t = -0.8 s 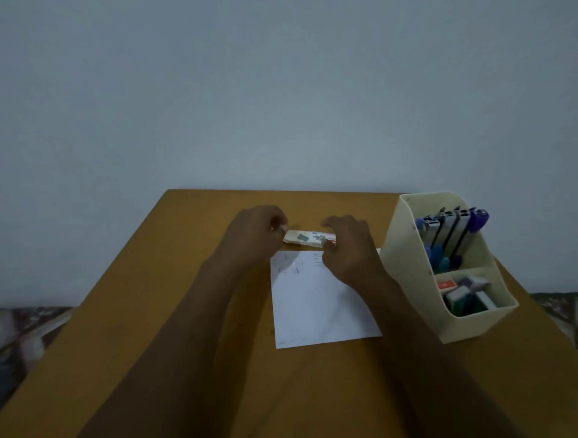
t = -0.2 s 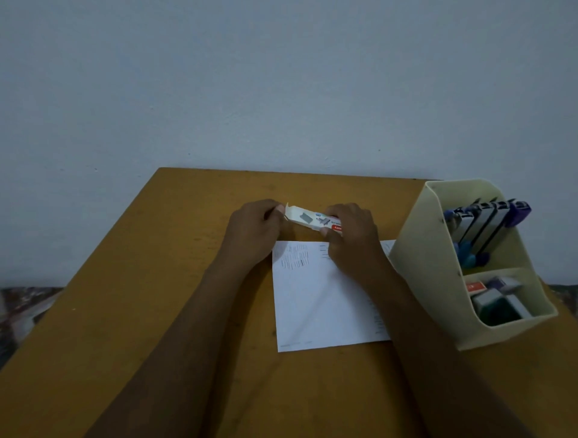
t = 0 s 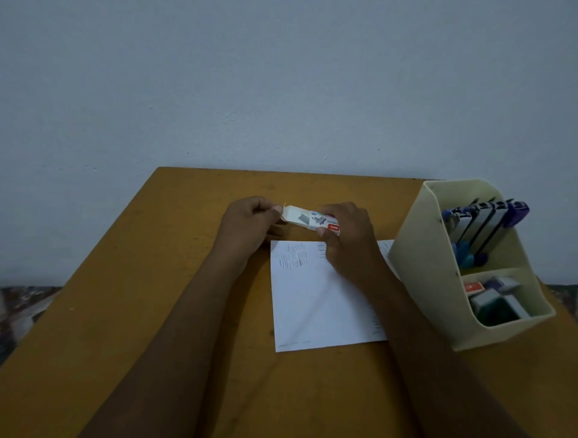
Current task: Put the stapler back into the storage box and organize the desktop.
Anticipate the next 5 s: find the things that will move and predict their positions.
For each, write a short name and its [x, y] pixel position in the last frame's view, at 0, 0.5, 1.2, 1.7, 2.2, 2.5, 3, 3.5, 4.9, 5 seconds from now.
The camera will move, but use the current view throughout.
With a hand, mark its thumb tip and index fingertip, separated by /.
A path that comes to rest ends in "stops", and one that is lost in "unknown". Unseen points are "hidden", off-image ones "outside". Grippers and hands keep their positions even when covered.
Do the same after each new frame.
small white and red staple box: [312, 219] [310, 222] [312, 222] [310, 223] [306, 216] [333, 224] [472, 249] [534, 278] [526, 272] [532, 275]
small purple and white box: [502, 284] [502, 284] [502, 284] [502, 284] [502, 284] [502, 284] [499, 285] [496, 286] [478, 288] [483, 286]
left hand: [278, 205]/[283, 208] [292, 219]/[283, 210] [291, 214]/[290, 216] [299, 216]/[293, 206] [298, 206]/[297, 197] [315, 208]/[321, 200] [437, 215]/[439, 210] [496, 246]/[502, 239] [500, 245]/[498, 233] [502, 246]/[501, 236]
right hand: [319, 226]/[319, 215] [311, 230]/[315, 212] [306, 229]/[314, 210] [301, 232]/[310, 212] [300, 231]/[308, 201] [322, 237]/[331, 206] [475, 259]/[473, 242] [468, 298]/[470, 270] [483, 294]/[496, 275] [482, 294]/[496, 282]

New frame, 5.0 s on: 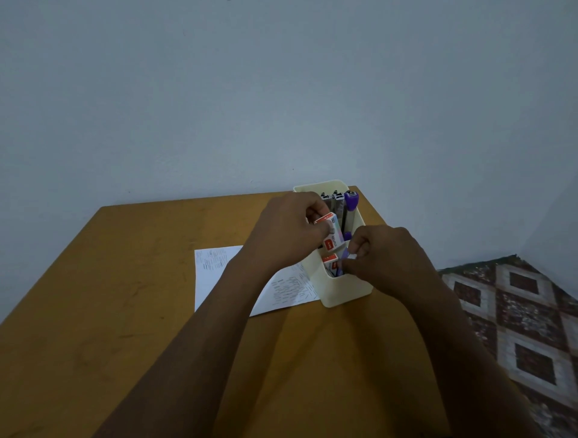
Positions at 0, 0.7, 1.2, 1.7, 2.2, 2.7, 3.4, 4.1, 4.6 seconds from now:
small white and red staple box: [331, 232] [343, 250] [343, 259] [328, 260] stops
cream plastic desk organizer: [334, 247] [334, 247] [334, 247] [333, 244] [332, 242] [329, 239] [326, 233] [315, 234] [316, 242]
white paper sheet with writing: [264, 281] [264, 281] [264, 281] [264, 281] [264, 281] [263, 269] [261, 274] [259, 276] [245, 278]
small purple and white box: [348, 255] hidden hidden hidden hidden hidden hidden hidden [334, 250]
left hand: [330, 220]/[331, 214] [344, 241]/[340, 237] [339, 254]/[349, 245] [323, 231]/[311, 220] [318, 229]/[316, 219] [262, 253]/[254, 232] [251, 273]/[253, 254] [250, 274]/[247, 253] [187, 268]/[193, 253]
right hand: [337, 258]/[347, 248] [350, 249]/[355, 252] [350, 251]/[352, 252] [332, 261]/[347, 262] [330, 252]/[343, 256] [292, 269]/[310, 229] [304, 247]/[315, 238] [289, 238]/[303, 227] [238, 277]/[243, 262]

